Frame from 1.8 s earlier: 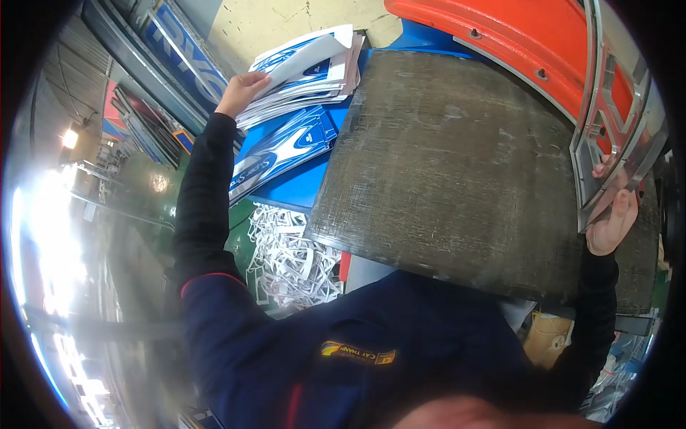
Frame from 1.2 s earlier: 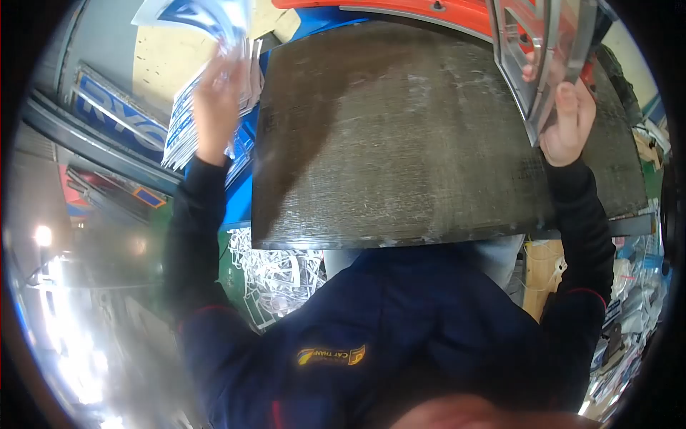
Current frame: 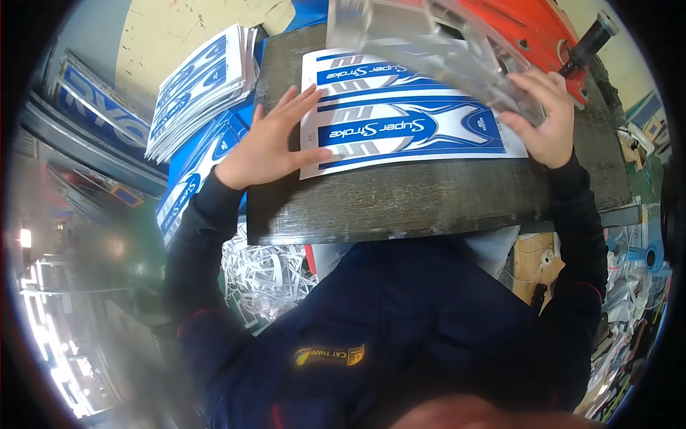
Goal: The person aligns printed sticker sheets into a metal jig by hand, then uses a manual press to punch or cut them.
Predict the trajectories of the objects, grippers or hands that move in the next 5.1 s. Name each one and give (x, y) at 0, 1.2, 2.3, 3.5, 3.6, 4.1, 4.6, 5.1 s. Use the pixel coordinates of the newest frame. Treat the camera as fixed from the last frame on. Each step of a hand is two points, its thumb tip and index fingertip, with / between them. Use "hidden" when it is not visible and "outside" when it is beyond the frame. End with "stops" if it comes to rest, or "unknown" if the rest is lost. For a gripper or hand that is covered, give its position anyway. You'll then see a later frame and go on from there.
clear cutting die jig: (439, 54) (389, 128) (423, 128) (418, 128) (415, 130) (398, 128) stops
orange press swing head with handles: (514, 30) (514, 30) (514, 30) (514, 30) (514, 30) (514, 30) (514, 30) (493, 14)
left hand: (325, 153)/(323, 93) (308, 198)/(296, 116) (310, 199)/(297, 113) (308, 200)/(299, 114) (309, 201)/(299, 117) (309, 200)/(299, 116) (295, 178)/(285, 107) (290, 179)/(281, 108)
right hand: (502, 117)/(514, 77) (439, 178)/(448, 133) (505, 170)/(514, 108) (505, 177)/(507, 117) (507, 175)/(508, 116) (512, 173)/(507, 116) (596, 64)/(601, 52) (585, 26)/(583, 34)

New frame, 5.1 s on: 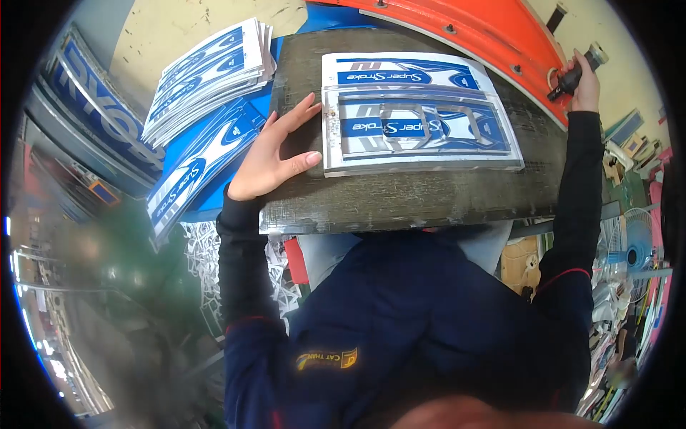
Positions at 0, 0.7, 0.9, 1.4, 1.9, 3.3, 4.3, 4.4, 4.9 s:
clear cutting die jig: (422, 129) (422, 129) (422, 129) (422, 129) (422, 129) (422, 129) (422, 129) (422, 129) (415, 116)
orange press swing head with handles: (498, 38) (473, 61) (475, 83) (448, 69) (439, 51) (468, 70) (511, 49) (511, 45) (503, 38)
left hand: (322, 159)/(311, 95) (398, 109)/(387, 6) (426, 117)/outside (267, 9)/outside (287, 28)/(259, 20) (340, 188)/(313, 101) (341, 189)/(320, 115) (340, 189)/(321, 115) (341, 173)/(320, 93)
right hand: (574, 51)/(572, 58) (557, 117)/(524, 60) (562, 64)/(565, 26) (590, 59)/(597, 45) (580, 68)/(590, 57) (605, 61)/(587, 40) (589, 42)/(580, 44) (584, 40)/(579, 46) (462, 166)/(466, 130)

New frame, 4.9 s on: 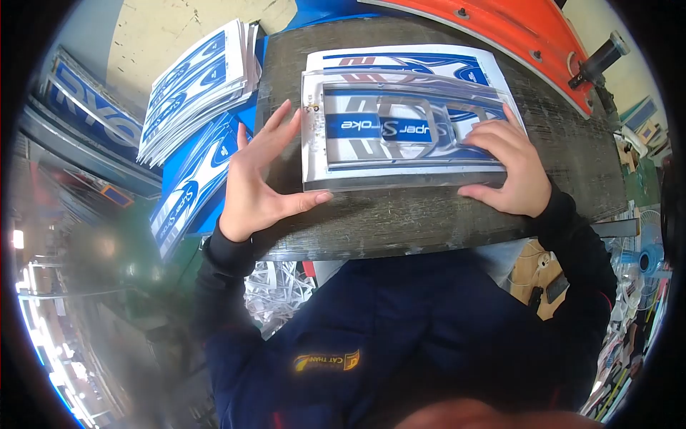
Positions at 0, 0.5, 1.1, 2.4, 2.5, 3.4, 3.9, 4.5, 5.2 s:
clear cutting die jig: (413, 127) (423, 77) (576, 93) (567, 89) (559, 93) (568, 86) (435, 99) (419, 120) (414, 122)
blue and white printed sticker sheet: (413, 107) (413, 107) (421, 106) (413, 108) (413, 108) (428, 150) (430, 163) (425, 166) (425, 166)
blue Super Stroke sticker cutout: (413, 134) (413, 134) (427, 139) (101, 137) (143, 136) (198, 177) stops
left hand: (328, 203)/(298, 113) (336, 189)/(311, 114) (364, 130)/(349, 100) (114, 143)/(115, 120) (130, 152)/(134, 143) (336, 145)/(341, 100) (337, 185)/(326, 111) (330, 189)/(309, 108) (326, 190)/(311, 110)
right hand: (465, 187)/(471, 144) (485, 171)/(500, 124) (584, 159)/(551, 117) (590, 166)/(551, 117) (592, 166)/(552, 116) (564, 175)/(557, 123) (492, 164)/(501, 120) (460, 173)/(470, 129) (459, 173)/(467, 128)

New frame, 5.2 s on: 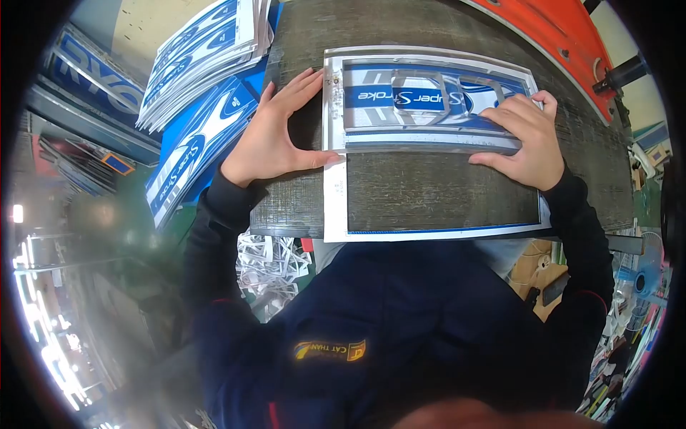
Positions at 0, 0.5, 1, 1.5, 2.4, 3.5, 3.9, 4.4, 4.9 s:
clear cutting die jig: (434, 102) (441, 108) (451, 109) (451, 107) (451, 108) (434, 107) (436, 102) stops
right hand: (476, 160)/(490, 115) (534, 161)/(549, 96) (532, 162)/(541, 112) (531, 161)/(539, 111) (531, 161)/(538, 111) (537, 162)/(538, 108) (537, 162)/(539, 109) unknown

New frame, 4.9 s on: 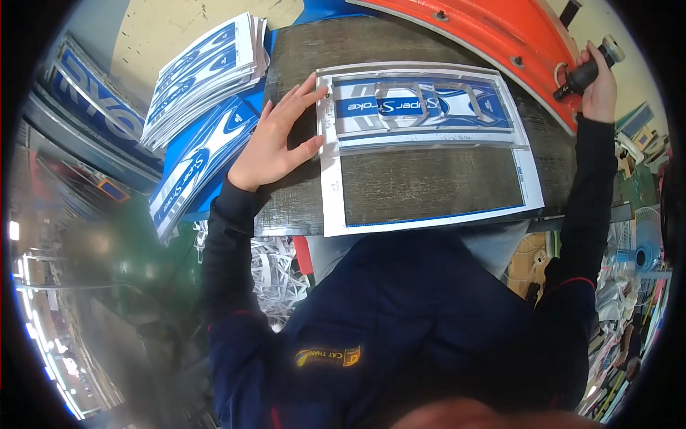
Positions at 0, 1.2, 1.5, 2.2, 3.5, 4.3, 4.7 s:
orange press swing head with handles: (504, 41) (435, 83) (429, 77) (424, 68) (494, 38) (513, 30) (503, 22)
left hand: (320, 141)/(320, 86) (291, 19)/outside (255, 38)/(190, 13) (272, 106)/(152, 28) (339, 167)/(310, 82) (337, 170)/(311, 83) (338, 173)/(312, 83)
right hand: (589, 44)/(587, 52) (595, 51)/(605, 33) (592, 54)/(605, 40) (588, 59)/(598, 43) (602, 51)/(590, 52) (586, 36)/(597, 39) (454, 147)/(460, 107)

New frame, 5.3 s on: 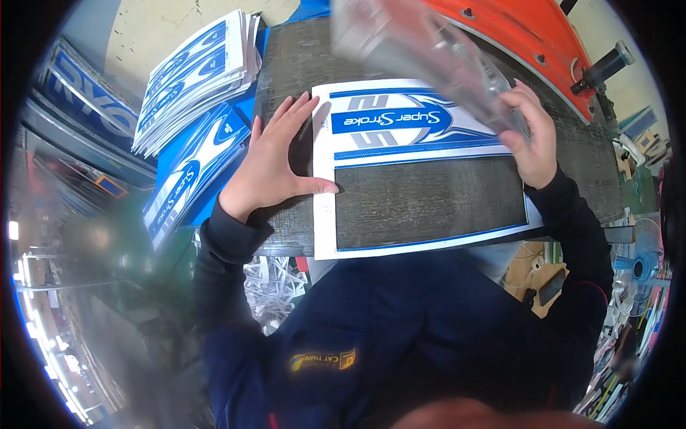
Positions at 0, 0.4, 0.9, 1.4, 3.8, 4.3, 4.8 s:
clear cutting die jig: (429, 54) (563, 74) (560, 87) (557, 90) (558, 72) (561, 65) (566, 80)
blue and white printed sticker sheet: (427, 161) (428, 160) (431, 161) (433, 161) (64, 150) hidden hidden
blue Super Stroke sticker cutout: (420, 120) (425, 119) (428, 120) (433, 119) (198, 161) stops
blue and white printed sticker sheet: (185, 69) (185, 69) (185, 69) (185, 69) (185, 69) (192, 62) (174, 29)
left hand: (333, 196)/(312, 98) (349, 115)/(344, 79) (360, 117)/(354, 86) (409, 113)/(409, 85) (59, 140)/(51, 133) (195, 85)/(191, 81) (157, 73)/(151, 74)
right hand: (494, 139)/(497, 102) (572, 131)/(540, 97) (577, 134)/(544, 96) (577, 134)/(546, 95) (594, 133)/(565, 97) stops

